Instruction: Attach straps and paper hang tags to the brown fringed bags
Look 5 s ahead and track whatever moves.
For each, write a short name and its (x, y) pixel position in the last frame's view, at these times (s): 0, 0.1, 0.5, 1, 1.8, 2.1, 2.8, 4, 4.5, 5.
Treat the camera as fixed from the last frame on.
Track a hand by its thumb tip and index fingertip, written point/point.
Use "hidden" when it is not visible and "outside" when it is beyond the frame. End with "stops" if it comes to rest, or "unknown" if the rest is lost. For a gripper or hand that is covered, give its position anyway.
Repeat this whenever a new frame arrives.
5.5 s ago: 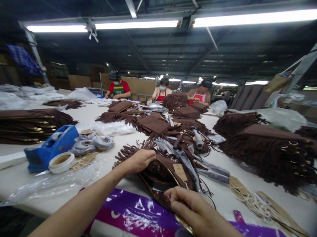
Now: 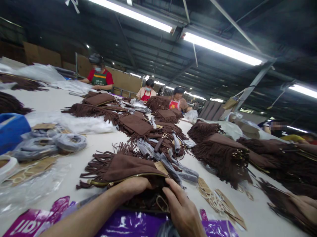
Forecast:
brown fringed bag: (131, 176) (130, 175) (130, 171) (130, 171) (132, 170) (130, 171) (129, 170) (132, 170) (134, 174) (142, 184)
coiled strap in plastic wrap: (167, 230) (167, 230) (170, 216) (168, 214) hidden hidden (164, 215) (161, 218) hidden hidden
left hand: (155, 189)/(161, 187) (156, 188)/(161, 187) (163, 185)/(157, 185) (169, 188)/(161, 189) (167, 190)/(165, 190) (163, 194)/(164, 192) (164, 187)/(160, 188) (164, 193)/(158, 189) (163, 195)/(163, 187) (125, 179)/(125, 185)
right hand: (170, 197)/(161, 189) (167, 195)/(157, 192) (166, 172)/(165, 170) (163, 174)/(159, 169) (171, 176)/(168, 173) (165, 178)/(164, 175) (170, 185)/(168, 190) (163, 191)/(163, 203) unknown

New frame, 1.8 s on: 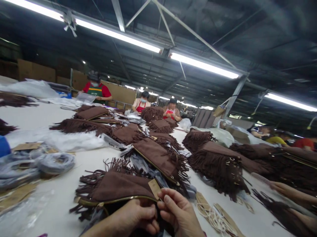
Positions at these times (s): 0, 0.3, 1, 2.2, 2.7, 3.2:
brown fringed bag: (124, 192) (122, 193) (120, 193) (124, 192) (126, 197) (134, 208)
left hand: (161, 214)/(160, 213) (157, 219)/(158, 216) (158, 210)/(154, 212) (158, 217)/(152, 212) (158, 221)/(157, 210) (116, 203)/(116, 211)
right hand: (164, 196)/(163, 192) (158, 199)/(159, 194) (164, 207)/(163, 213) (158, 215)/(158, 230) unknown

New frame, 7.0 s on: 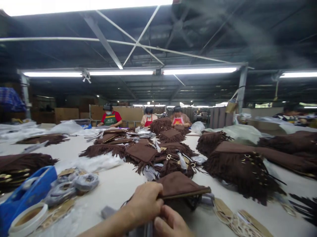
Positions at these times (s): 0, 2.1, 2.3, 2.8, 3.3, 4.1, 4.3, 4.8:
brown fringed bag: (171, 192) hidden (158, 200) (126, 220) stops
paper hang tag with string: hidden (243, 201) (207, 180) (192, 197) (166, 227) outside outside outside
right hand: (152, 224)/(148, 214) (218, 161)/(224, 166) (211, 157)/(218, 162) (173, 163)/(179, 167) (158, 168)/(165, 174) (146, 191)/(145, 190) (130, 203)/(137, 206) (133, 198)/(136, 206)

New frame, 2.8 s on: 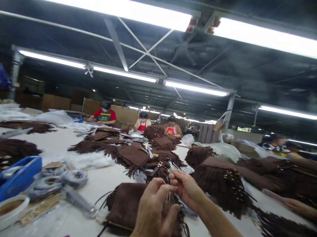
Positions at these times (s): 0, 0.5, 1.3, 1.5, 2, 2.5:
brown fringed bag: (135, 207) (135, 207) (135, 207) (135, 207) (135, 207) (134, 197)
paper hang tag with string: (183, 203) (160, 227) outside outside outside hidden
left hand: (174, 206)/(175, 195) (158, 204)/(162, 199) (137, 202)/(143, 200) (129, 199)/(136, 197) (68, 226)/(75, 230) (103, 218)/(105, 219)
right hand: (170, 169)/(175, 174) (159, 172)/(163, 178) (146, 192)/(142, 191) (131, 202)/(134, 206) (129, 198)/(131, 206) (115, 210)/(116, 219)

